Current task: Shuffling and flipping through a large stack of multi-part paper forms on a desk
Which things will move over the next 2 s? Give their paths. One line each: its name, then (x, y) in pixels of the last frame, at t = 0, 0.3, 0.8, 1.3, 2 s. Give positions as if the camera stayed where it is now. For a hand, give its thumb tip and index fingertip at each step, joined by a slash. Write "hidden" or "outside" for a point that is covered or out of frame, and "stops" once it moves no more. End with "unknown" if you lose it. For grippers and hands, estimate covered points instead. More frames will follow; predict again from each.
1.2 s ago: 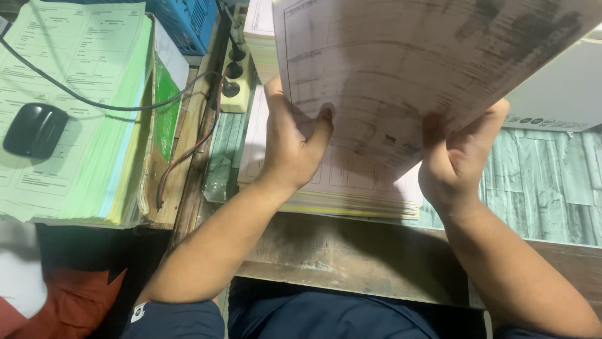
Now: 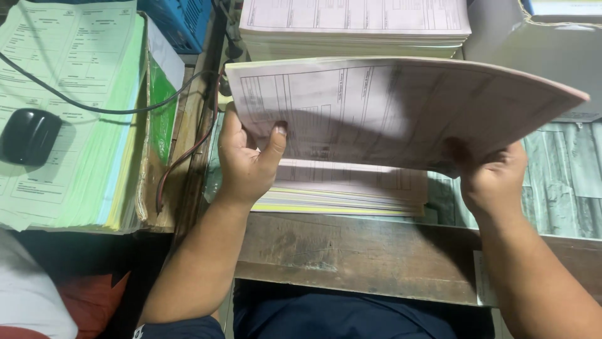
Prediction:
bundle of pink paper forms: (390, 111) (378, 102) (383, 100) (383, 102) (385, 94)
left hand: (282, 130)/(263, 103) (282, 121)/(270, 110) (285, 125)/(260, 110) (282, 124)/(263, 102) (288, 124)/(281, 109)
right hand: (448, 139)/(460, 127) (448, 144)/(454, 135) (451, 147)/(480, 119) (450, 143)/(486, 111) (454, 141)/(482, 104)

